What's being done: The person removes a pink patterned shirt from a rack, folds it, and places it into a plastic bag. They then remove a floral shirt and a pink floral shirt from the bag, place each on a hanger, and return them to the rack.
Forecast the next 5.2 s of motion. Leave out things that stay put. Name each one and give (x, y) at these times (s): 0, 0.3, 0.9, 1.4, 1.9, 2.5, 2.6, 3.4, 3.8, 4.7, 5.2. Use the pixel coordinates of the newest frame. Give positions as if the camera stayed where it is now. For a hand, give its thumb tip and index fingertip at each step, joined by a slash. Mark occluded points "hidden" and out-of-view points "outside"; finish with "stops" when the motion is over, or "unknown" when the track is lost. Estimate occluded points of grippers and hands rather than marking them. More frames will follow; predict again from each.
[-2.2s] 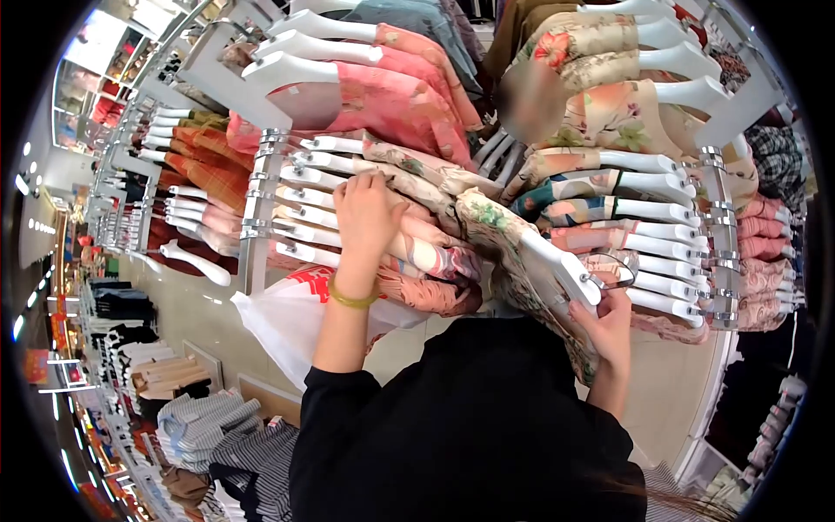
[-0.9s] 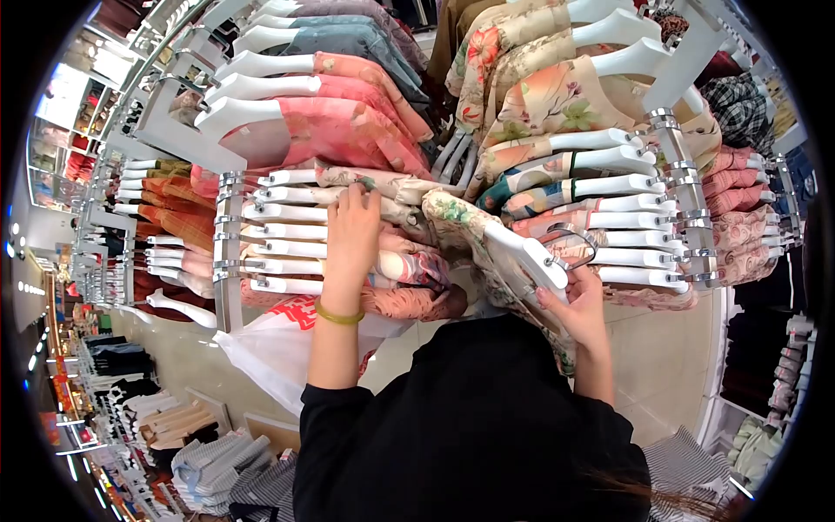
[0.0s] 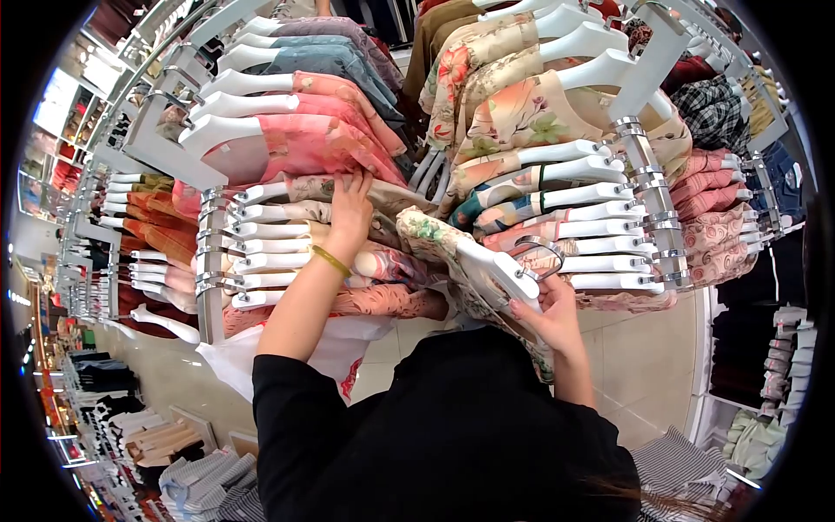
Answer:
cream shirt with green floral print on a white hanger: (462, 262) (462, 263) (464, 264) (471, 253) (471, 268) (424, 249) (453, 285) (457, 229) (403, 132) (341, 113) (388, 118)
peach flower-print top on a white hanger: (528, 120) (528, 120) (528, 120) (528, 120) (528, 120) (528, 120) (528, 120) (516, 119) (539, 151) (531, 142) (532, 144)
left hand: (362, 211)/(359, 197) (360, 213)/(362, 197) (375, 239)/(385, 204) (426, 225)/(410, 177) (422, 239)/(410, 193) (387, 262)/(384, 249) (383, 233)/(378, 227) (262, 180)/(253, 183) (258, 89)/(238, 97) (181, 79)/(170, 87) (261, 69)/(242, 65)

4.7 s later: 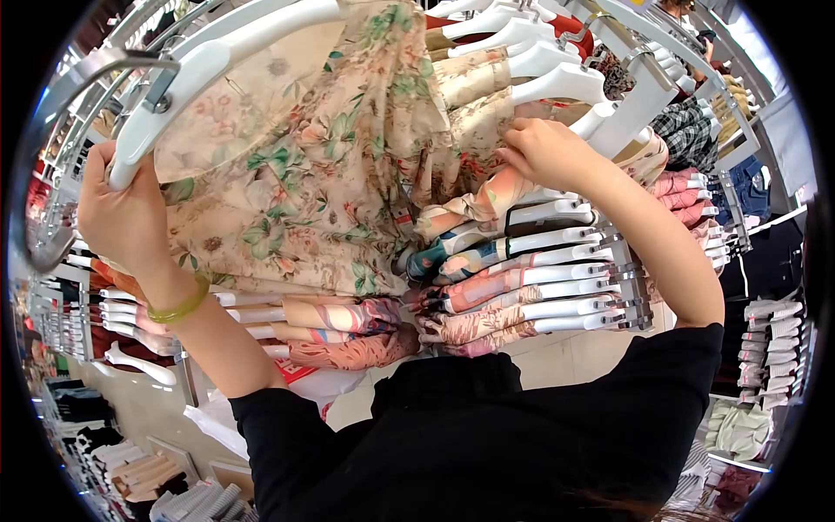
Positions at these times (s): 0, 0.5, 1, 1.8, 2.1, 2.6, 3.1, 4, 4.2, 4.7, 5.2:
cream shirt with green floral print on a white hanger: (307, 176) (357, 193) (402, 174) (506, 130) (509, 128) (515, 119) (547, 107) (492, 172) (487, 132) stops
peach flower-print top on a white hanger: (500, 193) (500, 197) (505, 196) (502, 199) (499, 199) (487, 210) (481, 207) (502, 170) stops
left hand: (137, 140)/(126, 149) (220, 137)/(199, 133) (298, 125)/(285, 125) (473, 108)/(470, 101) (478, 110)/(477, 111) (482, 115)/(482, 117) (534, 88)/(532, 80) (476, 155)/(477, 146) (472, 158)/(473, 134) (472, 156)/(478, 149) (441, 152)/(437, 147)
right hand: (502, 153)/(520, 154) (521, 176)/(535, 167) (534, 197)/(531, 169) (534, 193)/(528, 172) (530, 201)/(525, 172) (522, 185)/(510, 178) (523, 183)/(506, 173) (625, 120)/(623, 113) (615, 123)/(610, 112) (610, 146)/(607, 129) (621, 150)/(622, 135)

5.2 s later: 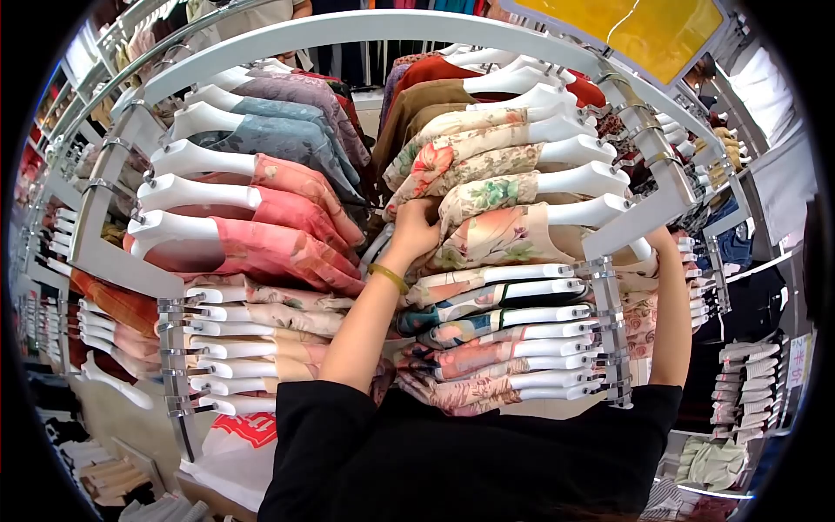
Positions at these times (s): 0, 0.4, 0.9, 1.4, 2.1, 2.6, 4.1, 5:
cream shirt with green floral print on a white hanger: (489, 194) (489, 194) (489, 194) (489, 194) (489, 194) (489, 194) (544, 179) (465, 153)
beige floral shirt on a white hanger: (459, 124) (459, 124) (469, 137) (470, 130) (575, 110) (708, 253) (677, 276) (498, 189)
peach flower-print top on a white hanger: (502, 238) (502, 238) (502, 238) (502, 238) (502, 238) (502, 238) (502, 238) (509, 257)
left hand: (445, 216)/(441, 209) (459, 173)/(445, 143) (475, 191)/(477, 175) (472, 186)/(470, 176) (475, 182)/(465, 161) (529, 195)/(533, 172) (532, 181)/(521, 152) (518, 228)/(519, 229)
right hand: (618, 222)/(621, 205) (621, 207)/(619, 187) (609, 150)/(606, 140) (591, 131)/(588, 123) (667, 151)/(664, 152) (730, 232)/(728, 237) (739, 252)/(742, 248) (586, 191)/(586, 165)

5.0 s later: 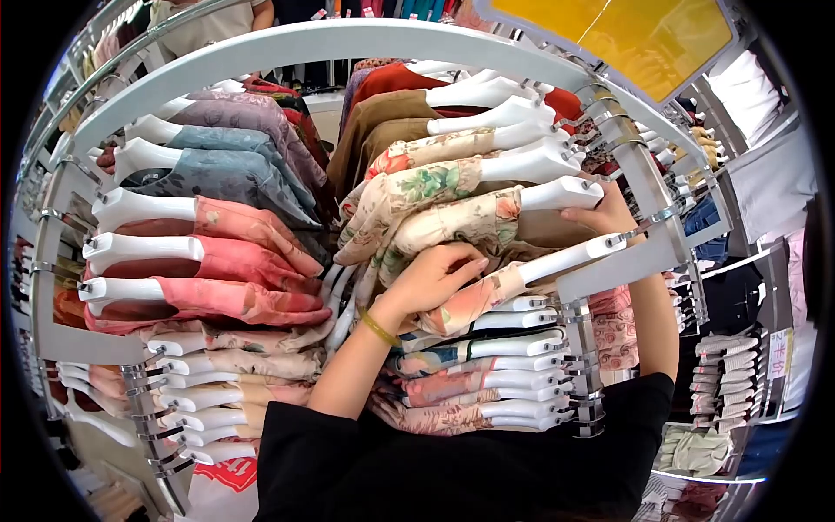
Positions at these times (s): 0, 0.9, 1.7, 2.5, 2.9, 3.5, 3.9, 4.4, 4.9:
beige floral shirt on a white hanger: (463, 224) (446, 213) (446, 221) (438, 187) stops
peach flower-print top on a white hanger: (476, 298) (456, 261) stops
white plastic bag with red print: (238, 500) (238, 500) (238, 500) (238, 500) (238, 500) (238, 500) (251, 501) (263, 465) (261, 456)
pink patterned shirt: hidden hidden hidden hidden hidden hidden hidden (255, 493) (251, 467)
left hand: (486, 269)/(486, 265) (371, 246)/(378, 233) (400, 275)/(393, 252) (478, 251)/(449, 176) (467, 265)/(453, 205) (434, 488)/(433, 481) outside outside outside
right hand: (561, 219)/(562, 189) (563, 230)/(564, 207) (588, 226)/(591, 202) (577, 254)/(591, 207) (568, 240)/(589, 199) (649, 427)/(638, 419) outside (287, 516)/(277, 497) (257, 495)/(243, 472)

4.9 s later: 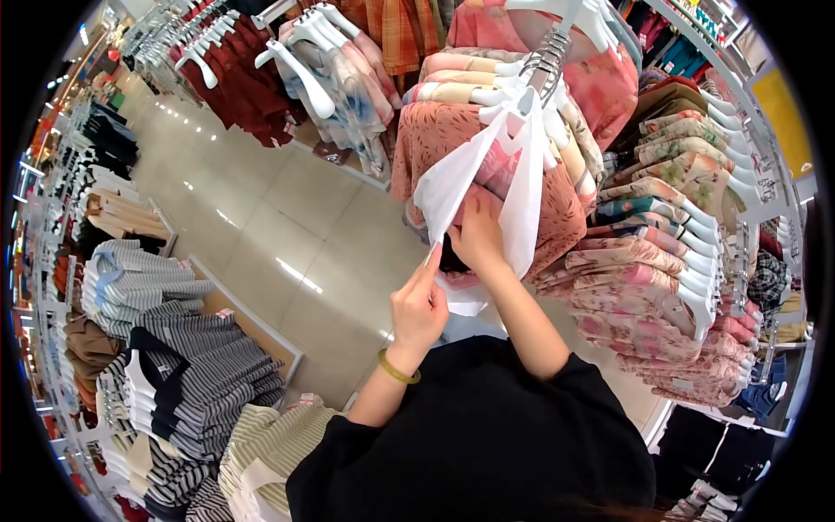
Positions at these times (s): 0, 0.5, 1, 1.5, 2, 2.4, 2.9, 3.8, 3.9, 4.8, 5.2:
white plastic bag with red print: (476, 209) (480, 199) (482, 179) (484, 202) stops
pink patterned shirt: (485, 196) (502, 177) (583, 264) (359, 306) (277, 330) (225, 234) (192, 209) (169, 214) (161, 204) (153, 173) (171, 139)
left hand: (432, 284)/(439, 243) (443, 285)/(452, 242) (470, 288)/(455, 240) (299, 343)/(303, 306) (241, 345)/(254, 314) (227, 259)/(233, 241) (192, 204)/(214, 190) (156, 207)/(155, 197) (161, 192)/(155, 181) (155, 174)/(157, 161) (167, 144)/(169, 144)
right hand: (443, 232)/(466, 197) (475, 195)/(480, 183) (572, 271)/(571, 232) (402, 339)/(375, 315) (292, 309)/(287, 302) (225, 195)/(223, 194) (175, 214)/(176, 210) (240, 181)/(245, 177) (205, 196)/(210, 185) (154, 157)/(151, 156) (170, 147)/(174, 147)

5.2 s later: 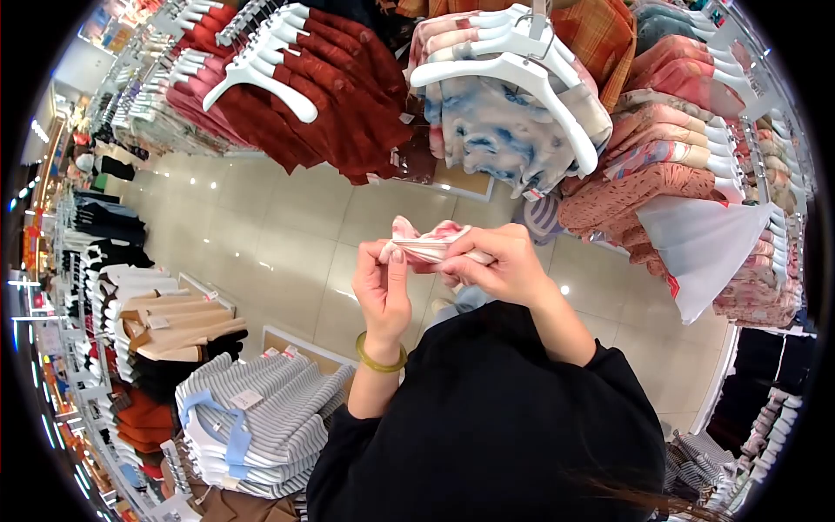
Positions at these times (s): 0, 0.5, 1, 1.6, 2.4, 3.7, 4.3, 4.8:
pink patterned shirt: (428, 245) (441, 253) (412, 255) (355, 282) (335, 317) (354, 334) (344, 337) (338, 335)
white plastic hanger: (519, 72) (519, 72) (519, 72) (508, 71) (445, 165) (399, 311) (308, 341) (314, 354)
left hand: (399, 254)/(400, 251) (367, 246)/(336, 248) (308, 268)/(312, 267) (332, 304)/(312, 285) (294, 343)/(273, 312) (316, 351)/(300, 320) (257, 388)/(244, 368) (272, 393)/(257, 376)
right hand: (445, 265)/(454, 262) (509, 224)/(534, 230) (519, 199)/(503, 172) (560, 138)/(574, 113) (493, 212)/(495, 203) (479, 267)/(458, 282) (450, 241)/(440, 240) (450, 262)/(450, 257)

